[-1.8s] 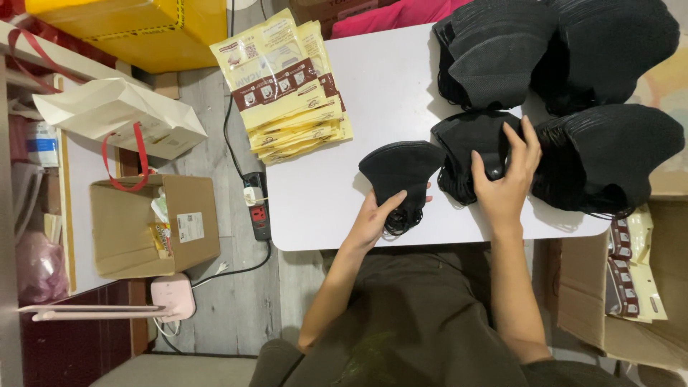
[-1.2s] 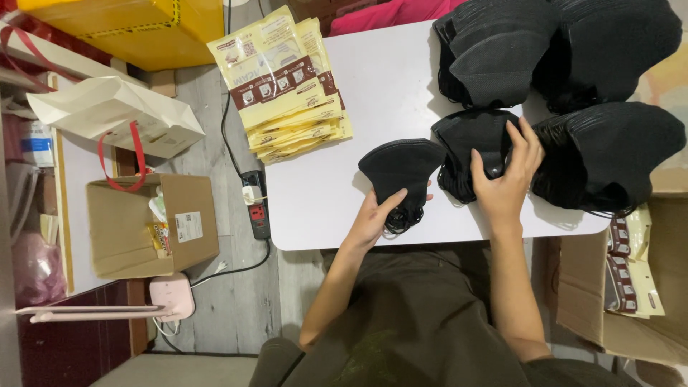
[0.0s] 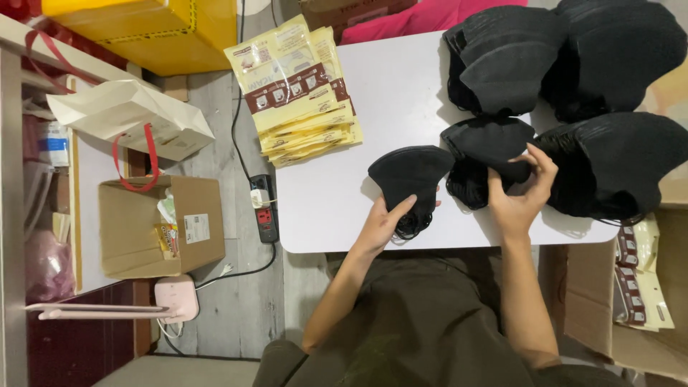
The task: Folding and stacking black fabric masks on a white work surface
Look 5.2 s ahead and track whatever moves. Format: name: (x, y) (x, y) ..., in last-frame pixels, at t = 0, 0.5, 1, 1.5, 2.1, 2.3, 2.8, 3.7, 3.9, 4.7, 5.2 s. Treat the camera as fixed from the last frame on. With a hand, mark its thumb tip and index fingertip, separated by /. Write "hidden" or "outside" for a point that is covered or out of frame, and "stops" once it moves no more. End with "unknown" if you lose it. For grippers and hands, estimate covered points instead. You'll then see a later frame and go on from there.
stack of black fabric masks: (410, 180) (409, 177) (410, 176) (409, 176) (402, 166) (402, 160) (408, 177) (406, 179) (402, 182) (406, 196) (401, 210)
black fabric mask: (489, 148) (496, 168) (501, 176) (508, 178) (422, 202) (402, 192) (406, 183) (404, 184) (401, 187) hidden hidden
left hand: (434, 193)/(427, 182) (428, 191)/(425, 180) (426, 192)/(423, 178) (425, 194)/(422, 179) (399, 204)/(396, 183) (402, 207)/(397, 186) (412, 199)/(408, 186) (404, 203)/(402, 184) (376, 208)/(373, 190) (384, 201)/(389, 186) (409, 226)/(398, 199)
right hand: (493, 164)/(530, 145) (496, 170)/(542, 152) (519, 173)/(522, 168) (530, 172)/(532, 170) (439, 201)/(442, 191) (416, 188)/(417, 172) (424, 173)/(431, 179) (420, 172)/(435, 196) (418, 177)/(437, 199) (416, 194)/(444, 166) (414, 214)/(415, 197)

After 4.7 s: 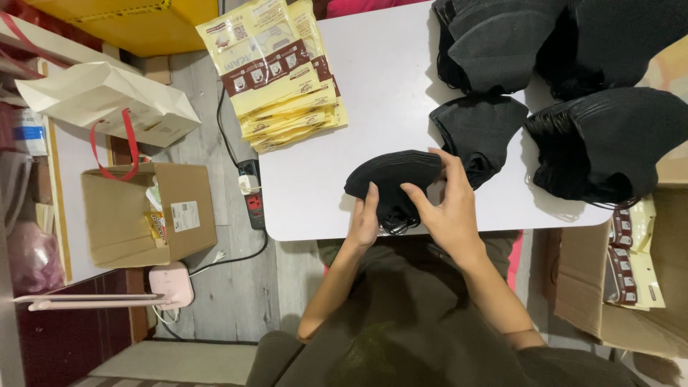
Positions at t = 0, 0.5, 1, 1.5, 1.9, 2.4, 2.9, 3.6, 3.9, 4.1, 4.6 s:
stack of black fabric masks: (394, 183) (387, 198) (387, 187) (388, 187) (388, 191) (404, 202) (415, 205) (408, 200) (403, 196) (402, 195) (396, 184)
left hand: (372, 188)/(379, 171) (395, 215)/(384, 187) (391, 200)/(387, 175) (386, 198)/(386, 180) (403, 200)/(387, 182) (406, 216)/(402, 199) (396, 204)/(398, 188) (409, 226)/(413, 200) (402, 216)/(409, 194) (397, 214)/(403, 189) (409, 201)/(411, 185)
right hand: (402, 181)/(432, 150) (400, 203)/(400, 185) (384, 201)/(399, 149) (386, 199)/(397, 148) (391, 204)/(390, 159) (398, 212)/(404, 196) (431, 201)/(436, 182) (426, 199)/(430, 179) (422, 191)/(427, 168) (423, 191)/(427, 169) (462, 161)/(472, 147)

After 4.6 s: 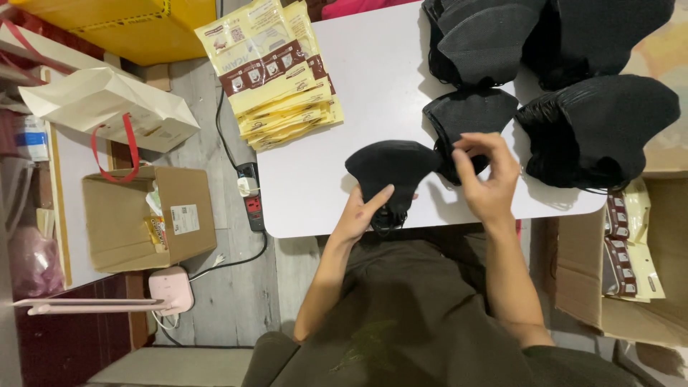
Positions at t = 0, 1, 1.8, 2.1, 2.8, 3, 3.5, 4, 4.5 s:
black fabric mask: (471, 118) (471, 118) (463, 122) (463, 123) (466, 121) (466, 121) (467, 120) (474, 140) (476, 149)
left hand: (404, 190)/(406, 175) (398, 177)/(400, 168) (394, 179)/(399, 173) (395, 181)/(400, 174) (394, 185)/(398, 178) (390, 184)/(400, 170) stops
right hand: (454, 150)/(464, 135) (476, 128)/(488, 105) (476, 129)/(496, 101) (475, 130)/(496, 102) (477, 134)/(498, 108) (485, 138)/(487, 122) (487, 135)/(502, 128) (498, 138)/(514, 130) (507, 148)/(512, 150)

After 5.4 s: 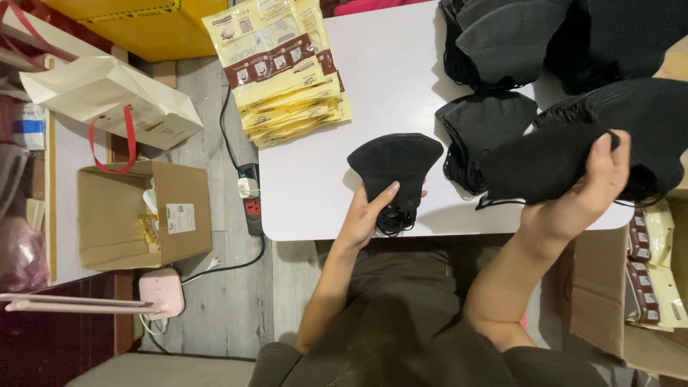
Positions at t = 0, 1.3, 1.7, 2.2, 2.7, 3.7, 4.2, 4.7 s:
stack of black fabric masks: (394, 169) (395, 160) (396, 155) (398, 162) (398, 172) (397, 176) (398, 196) (403, 188)
black fabric mask: (543, 163) (388, 198) (388, 188) (392, 185) (396, 178) (396, 178) hidden hidden
left hand: (398, 185)/(410, 172) (403, 184)/(400, 173) (399, 194)/(399, 179) (396, 202)/(399, 184) (394, 201)/(398, 185) (356, 187)/(389, 171) (377, 187)/(395, 178) (388, 178)/(387, 176)
right hand: (602, 139)/(591, 151) (421, 184)/(421, 181) (422, 173)/(425, 172) (423, 165)/(436, 168) (429, 160)/(444, 164) (427, 158)/(449, 120) (421, 183)/(435, 131) (406, 185)/(418, 168)

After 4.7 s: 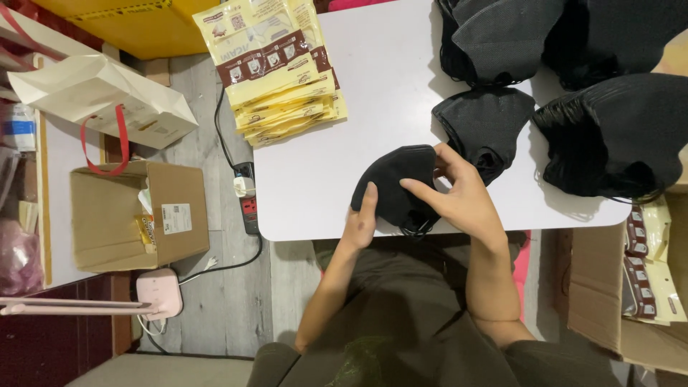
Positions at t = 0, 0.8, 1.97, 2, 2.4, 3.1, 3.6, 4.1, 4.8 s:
stack of black fabric masks: (399, 187) (403, 195) (401, 182) (401, 181) (401, 185) (421, 188) (418, 192) (416, 201) (414, 190)
left hand: (384, 177)/(383, 174) (414, 202)/(406, 184) (420, 192)/(411, 170) (419, 190)/(411, 169) (413, 189)/(410, 177) (421, 200)/(420, 176) (401, 197)/(393, 181) (403, 217)/(416, 201) (431, 201)/(420, 211)
right hand: (402, 184)/(414, 166) (423, 203)/(407, 181) (397, 199)/(401, 146) (397, 198)/(400, 146) (405, 198)/(397, 152) (424, 195)/(425, 174) (434, 200)/(441, 165) (425, 197)/(425, 181) (424, 181)/(429, 151)

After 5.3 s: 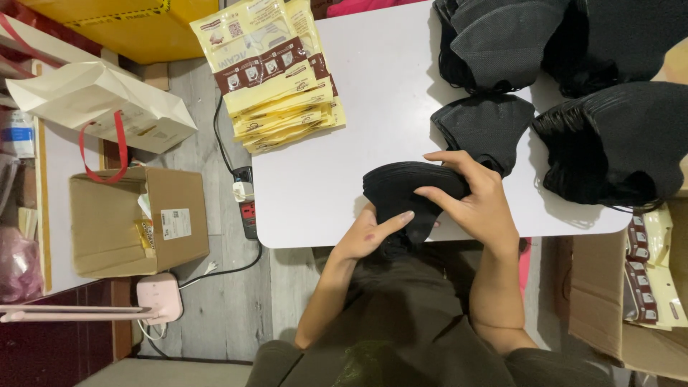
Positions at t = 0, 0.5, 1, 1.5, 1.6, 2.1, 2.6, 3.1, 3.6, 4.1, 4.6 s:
stack of black fabric masks: (411, 196) (402, 183) stops
left hand: (412, 215)/(415, 194) (420, 202)/(419, 182) (412, 197)/(416, 186) stops
right hand: (420, 184)/(425, 152) (486, 139)/(494, 130) (493, 126)/(497, 117) (487, 128)/(499, 113) (486, 128)/(500, 111) (486, 130)/(506, 106) (485, 130)/(507, 104) (483, 130)/(507, 103) (484, 130)/(507, 104) (485, 129)/(510, 102) (484, 129)/(512, 100)

